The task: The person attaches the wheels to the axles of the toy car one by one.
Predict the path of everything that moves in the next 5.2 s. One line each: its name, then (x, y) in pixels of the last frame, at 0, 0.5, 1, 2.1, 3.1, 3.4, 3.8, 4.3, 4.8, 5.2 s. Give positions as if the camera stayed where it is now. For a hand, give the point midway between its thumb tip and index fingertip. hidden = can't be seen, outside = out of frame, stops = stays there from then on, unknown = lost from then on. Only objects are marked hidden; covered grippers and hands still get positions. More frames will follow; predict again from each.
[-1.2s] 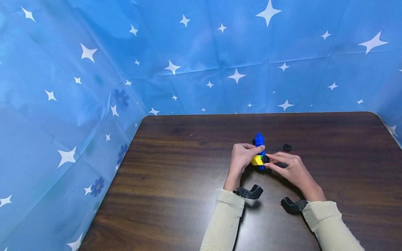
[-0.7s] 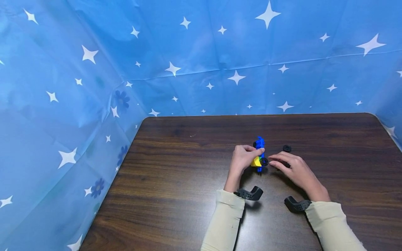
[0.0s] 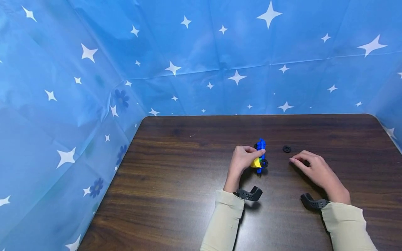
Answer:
black toy wheel: (286, 149) (286, 149) (286, 149) (288, 148) (288, 146) (285, 147) (281, 147) (274, 149) stops
right hand: (280, 158) (281, 149) (277, 146) (276, 147) (277, 145) (275, 146) (272, 147) (266, 148) stops

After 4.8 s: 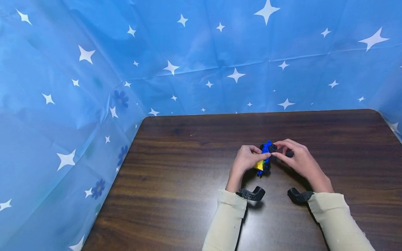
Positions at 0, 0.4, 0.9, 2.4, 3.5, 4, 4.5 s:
right hand: (265, 148) (264, 148) (264, 149) (266, 150) (267, 148) (266, 147) (276, 138)

